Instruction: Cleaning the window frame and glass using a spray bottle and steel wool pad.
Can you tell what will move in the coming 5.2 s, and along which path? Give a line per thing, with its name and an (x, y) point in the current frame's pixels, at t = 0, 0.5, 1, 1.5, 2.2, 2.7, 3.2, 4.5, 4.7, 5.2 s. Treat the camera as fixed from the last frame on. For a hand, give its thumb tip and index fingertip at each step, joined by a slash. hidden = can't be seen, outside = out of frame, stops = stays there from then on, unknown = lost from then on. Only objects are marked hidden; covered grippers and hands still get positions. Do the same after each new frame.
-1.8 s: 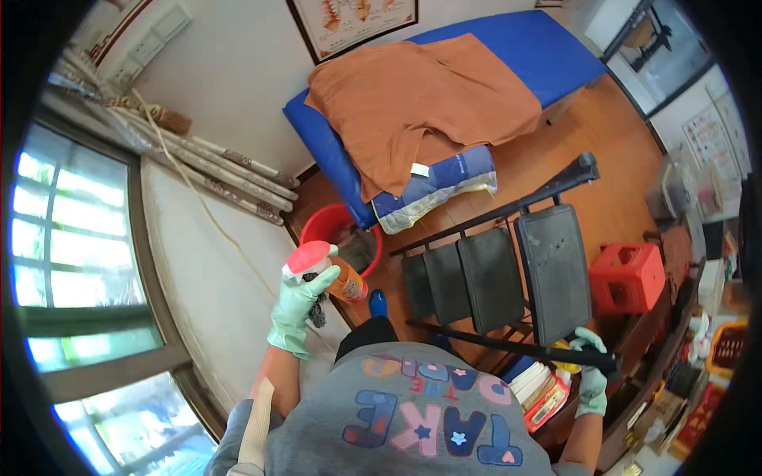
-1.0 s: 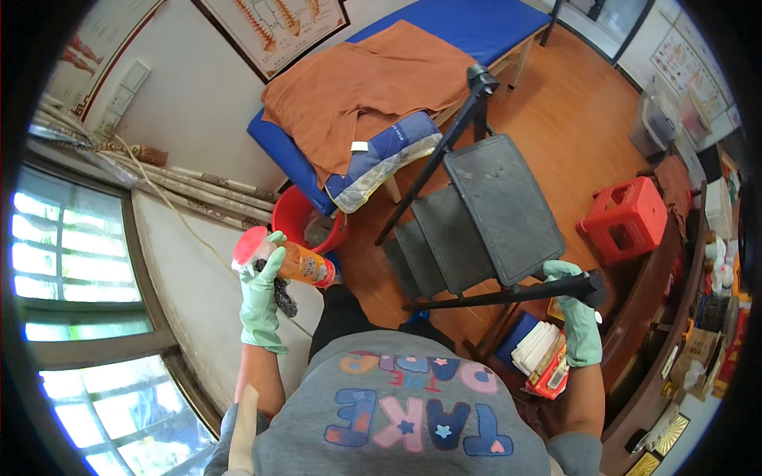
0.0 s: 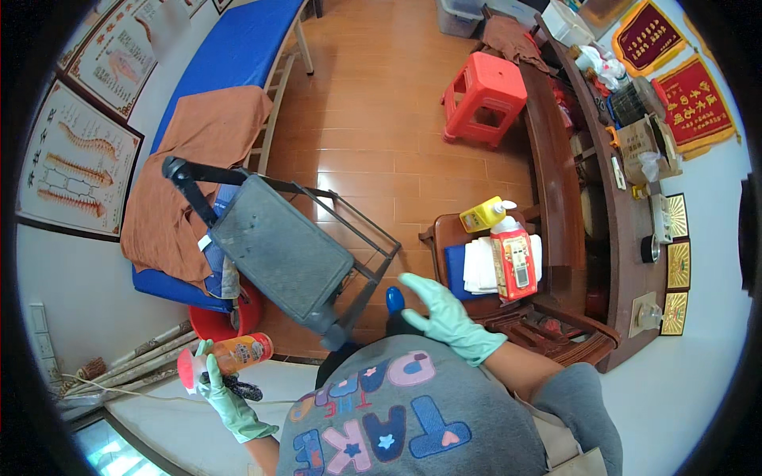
orange spray bottle with pink trigger head: (232, 355) (228, 325) (228, 330) (285, 392) (311, 418) (356, 434) (401, 383) (376, 441) (382, 434) (370, 431)
steel wool pad: (244, 389) (235, 363) (241, 366) (318, 412) (343, 431) (393, 428) (437, 372) (405, 432) (415, 423) (406, 414)
black folding step ladder: (283, 248) (283, 248) (283, 248) (286, 250) (287, 290) (275, 303) (274, 304) (308, 362) (312, 364) (317, 365)
left hand: (209, 357)/(202, 344) (201, 325)/(194, 308) (205, 334)/(197, 321) (274, 401)/(263, 400) (306, 424)/(295, 429) (357, 445)/(352, 454) (402, 392)/(395, 399) (365, 452)/(361, 462) (378, 448)/(376, 464) (372, 447)/(376, 470)
right hand: (407, 313)/(406, 277) (480, 367)/(476, 336) (487, 333)/(490, 314) (393, 282)/(376, 268) (377, 323)/(373, 313) (221, 195)/(177, 167) (207, 220)/(190, 227) (285, 298)/(293, 292) (300, 302)/(289, 299) (318, 304)/(307, 303)

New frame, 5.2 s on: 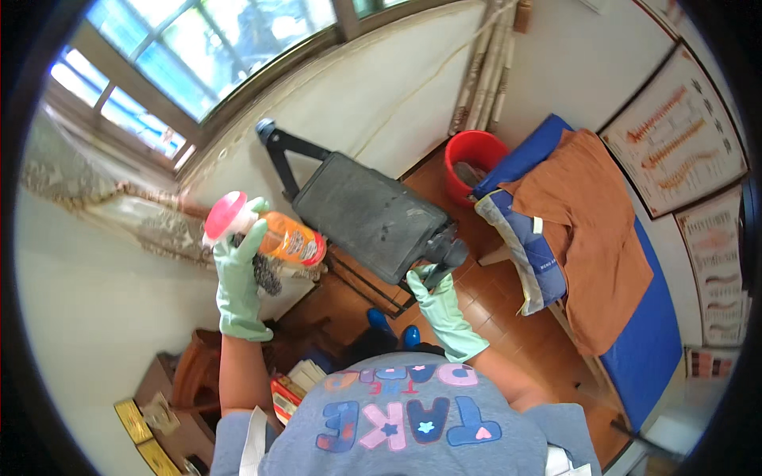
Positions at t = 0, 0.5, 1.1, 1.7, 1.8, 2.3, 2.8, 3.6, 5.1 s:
orange spray bottle with pink trigger head: (277, 236) (243, 241) (249, 205) (255, 154) (254, 148) (251, 152) (253, 150) (237, 127) (284, 76)
steel wool pad: (265, 275) (241, 290) (237, 250) (221, 183) (219, 171) (217, 171) (215, 178) (205, 149) (252, 90)
left hand: (262, 227)/(245, 202) (226, 229)/(208, 206) (232, 190)/(223, 171) (244, 155)/(260, 137) (242, 148)/(261, 133) (241, 151)/(255, 137) (243, 139)/(251, 128) (229, 109)/(231, 99) (281, 72)/(296, 59)
right hand: (410, 276)/(419, 268) (414, 275)/(425, 274) (421, 285)/(435, 248) (469, 240)/(453, 242) (471, 244)/(457, 244) (453, 222)/(436, 227) (453, 233)/(439, 233) (451, 234)/(441, 238) (464, 233)/(456, 240)

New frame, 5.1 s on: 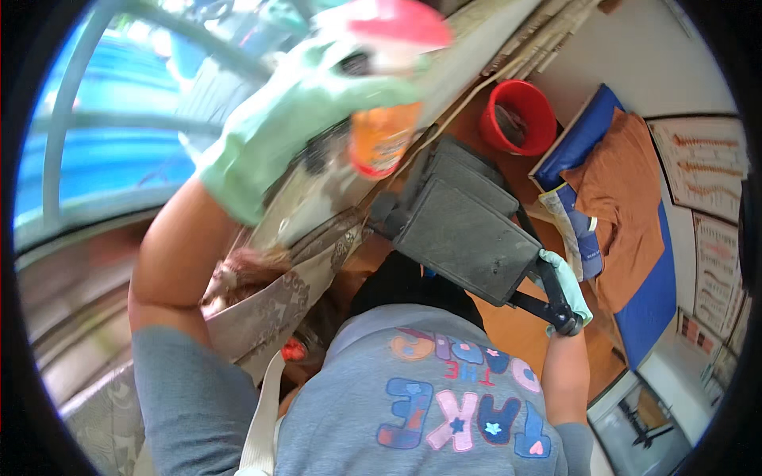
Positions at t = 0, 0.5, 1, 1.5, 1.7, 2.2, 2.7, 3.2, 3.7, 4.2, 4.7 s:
orange spray bottle with pink trigger head: (383, 119) (468, 134) (389, 133) (387, 95) (390, 80) (465, 138) (443, 154) (424, 150) (423, 134) stops
steel wool pad: (324, 148) (400, 184) (304, 202) (319, 174) (331, 150) (374, 173) (399, 188) (416, 199) (417, 182) stops
left hand: (371, 106)/(401, 87) (485, 96)/(482, 38) outside (360, 82)/(377, 16) (365, 65)/(368, 17) (476, 166)/(466, 112) (452, 175)/(436, 130) (424, 157)/(404, 126) (417, 130)/(403, 109) stops
right hand: (545, 253)/(534, 254) (560, 293)/(559, 270) (554, 284)/(547, 268) (551, 293)/(543, 282) (547, 299)/(538, 288) (551, 308)/(544, 291) (546, 312)/(538, 297) (541, 313)/(532, 297) (538, 313)/(529, 296) (535, 317)/(528, 301) (535, 317)/(526, 303)

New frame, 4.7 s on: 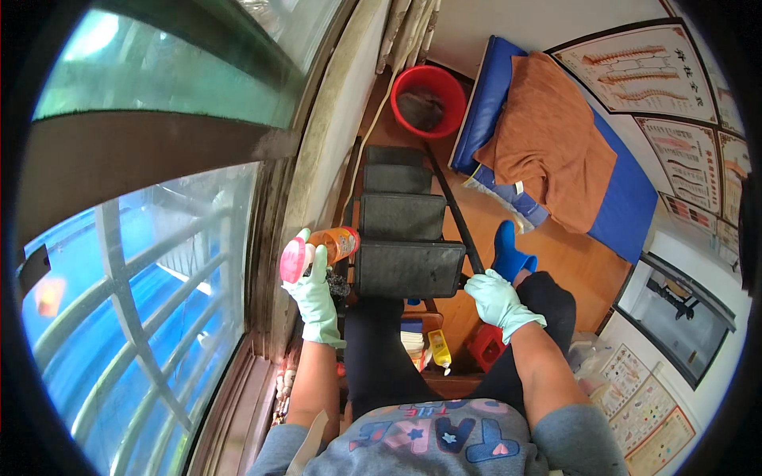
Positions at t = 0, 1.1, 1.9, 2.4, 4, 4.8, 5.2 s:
right hand: (479, 297)/(469, 289) (488, 297)/(481, 281) (467, 322)/(468, 307) (379, 289)/(372, 266) unknown

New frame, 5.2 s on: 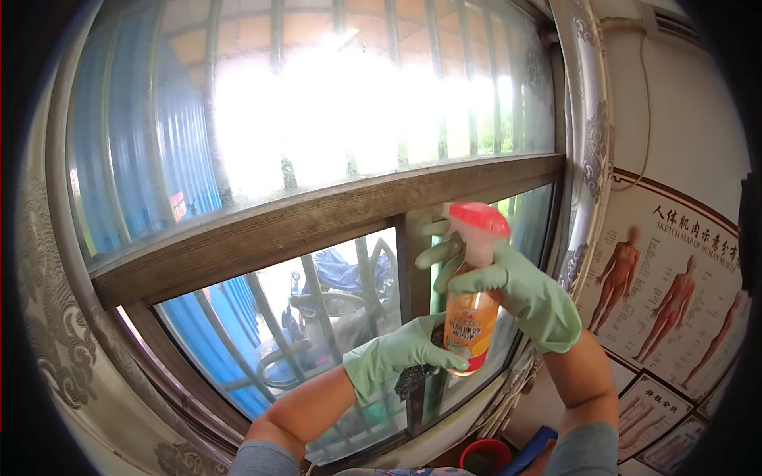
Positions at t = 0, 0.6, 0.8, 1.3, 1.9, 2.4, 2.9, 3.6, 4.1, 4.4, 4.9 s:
orange spray bottle with pink trigger head: (472, 309) (501, 203) (497, 158) (480, 135) (417, 50) (234, 47) (175, 125) (404, 99) (525, 105) (553, 134) (534, 187)
steel wool pad: (411, 380) (255, 270) (262, 269) (264, 274) hidden hidden hidden (255, 264) (246, 267) stops
left hand: (465, 365)/(473, 330) (238, 260)/(249, 194) (243, 267)/(252, 205) (251, 271)/(257, 206) (264, 271)/(257, 204) (261, 266)/(258, 207) (265, 259)/(261, 206) (243, 265)/(256, 207) (233, 268)/(249, 210) (236, 266)/(249, 209) (235, 265)/(250, 203)
right hand: (456, 291)/(431, 230) (493, 164)/(474, 129) (486, 110)/(469, 87) (466, 83)/(454, 72) outside outside (122, 80)/(129, 82) (377, 29)/(363, 31) (520, 57)/(516, 61) (547, 93)/(544, 97) (513, 140)/(500, 133)

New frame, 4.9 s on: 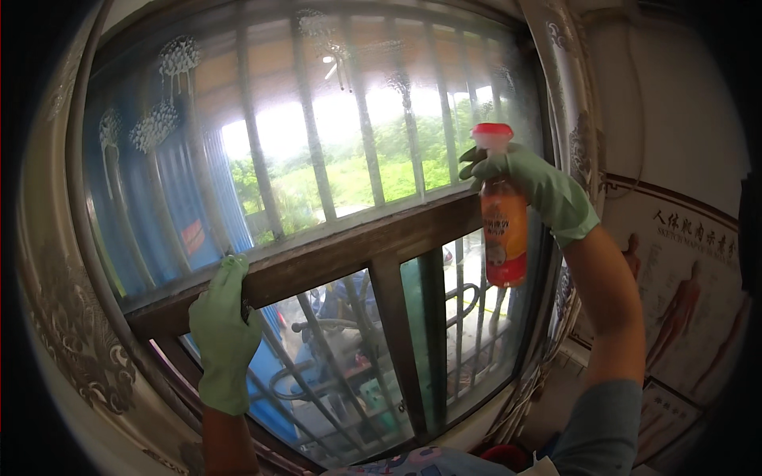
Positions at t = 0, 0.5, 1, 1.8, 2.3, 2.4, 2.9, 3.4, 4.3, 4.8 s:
orange spray bottle with pink trigger head: (502, 217) (412, 284) (462, 285) (450, 305) (307, 354) (280, 366) (229, 389) (351, 378) (455, 364) (479, 382)
steel wool pad: (245, 311) (250, 307) (253, 307) (244, 312) (151, 335) (134, 340) (127, 338) (166, 335) (158, 328) (151, 324)
left hand: (235, 309)/(240, 261) (239, 306)/(243, 261) (242, 308)/(247, 261) (232, 307)/(239, 261) (160, 340)/(138, 295) (144, 348)/(124, 310) (133, 346)/(114, 304) (159, 345)/(155, 290) (161, 330)/(158, 280) (154, 329)/(148, 282)
right hand: (476, 173)/(466, 164) (367, 254)/(355, 240) (431, 250)/(416, 231) (421, 279)/(413, 258) (266, 341)/(257, 327) (236, 353)/(229, 338) (182, 367)/(184, 358) (321, 355)/(315, 338) (434, 349)/(432, 334) (463, 354)/(464, 344)

